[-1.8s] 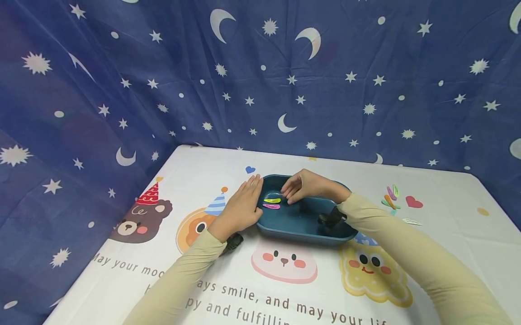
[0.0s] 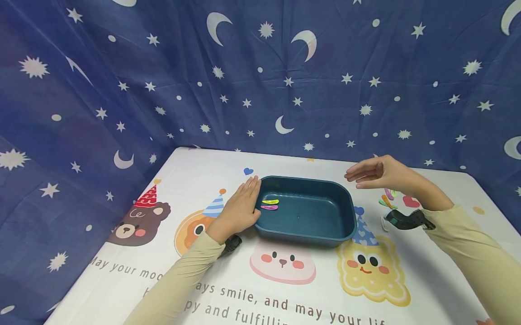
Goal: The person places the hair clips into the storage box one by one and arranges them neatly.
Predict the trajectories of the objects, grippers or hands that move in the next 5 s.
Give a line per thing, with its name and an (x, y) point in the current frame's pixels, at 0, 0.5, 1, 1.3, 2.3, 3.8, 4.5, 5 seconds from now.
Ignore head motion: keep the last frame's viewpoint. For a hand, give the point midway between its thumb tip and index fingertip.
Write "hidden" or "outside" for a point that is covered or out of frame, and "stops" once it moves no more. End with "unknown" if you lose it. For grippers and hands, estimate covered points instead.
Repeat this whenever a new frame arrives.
right hand: (351, 181) (373, 188) (390, 194) (401, 201) (408, 216) (412, 218) (414, 218) (408, 212)

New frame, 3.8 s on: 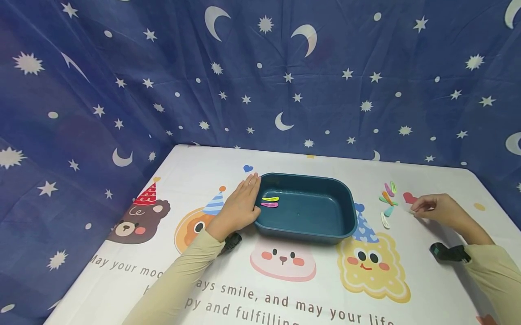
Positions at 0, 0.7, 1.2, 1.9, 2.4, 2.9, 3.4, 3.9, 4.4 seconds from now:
right hand: (412, 214) (415, 214) (409, 209) (407, 210) (413, 211) (417, 218) (419, 218) stops

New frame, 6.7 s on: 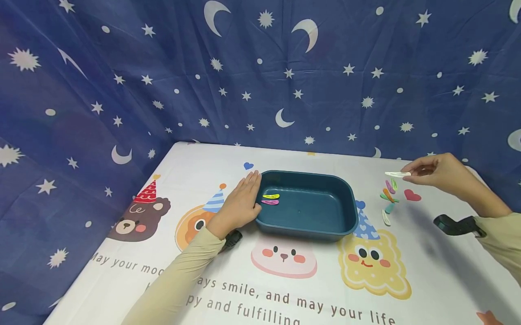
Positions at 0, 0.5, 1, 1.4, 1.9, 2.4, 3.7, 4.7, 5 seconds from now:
white hair clip: (398, 173) (379, 170) (354, 174) (340, 178) (319, 186) (302, 191) (276, 203) (270, 207) (269, 207)
right hand: (405, 178) (385, 174) (361, 178) (346, 181) (325, 187) (307, 191) (280, 203) (274, 207) (273, 207)

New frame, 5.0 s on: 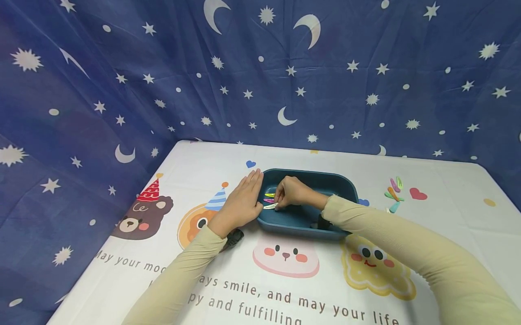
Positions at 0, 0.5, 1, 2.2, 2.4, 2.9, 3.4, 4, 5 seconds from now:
right hand: (275, 206) (276, 207) (278, 205) (289, 191) (294, 187) (309, 180) (330, 175) (360, 172) (390, 174)

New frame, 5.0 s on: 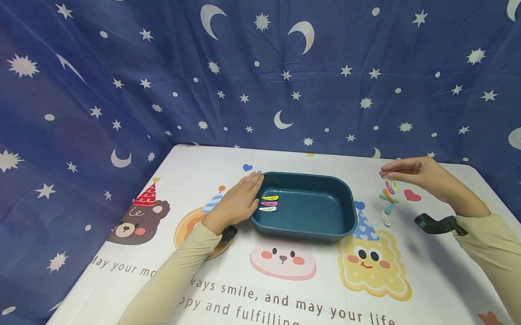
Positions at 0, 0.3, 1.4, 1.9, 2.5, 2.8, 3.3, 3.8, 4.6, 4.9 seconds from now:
right hand: (384, 176) (387, 176) (398, 195) (391, 206) (387, 214) (383, 215) (384, 217) (387, 219) stops

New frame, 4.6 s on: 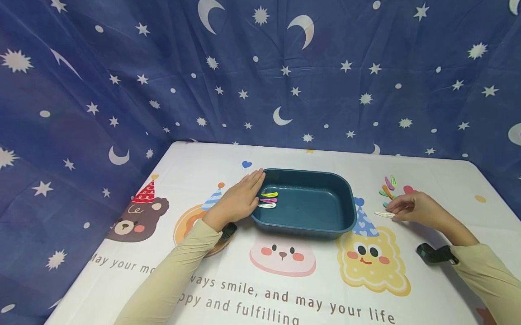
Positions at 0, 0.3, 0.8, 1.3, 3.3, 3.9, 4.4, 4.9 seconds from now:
white hair clip: (384, 214) (385, 214) (385, 214) (385, 214) (391, 204) (388, 186) (370, 180) (345, 178)
right hand: (389, 215) (389, 216) (389, 216) (390, 216) (398, 208) (395, 191) (376, 185) (352, 184)

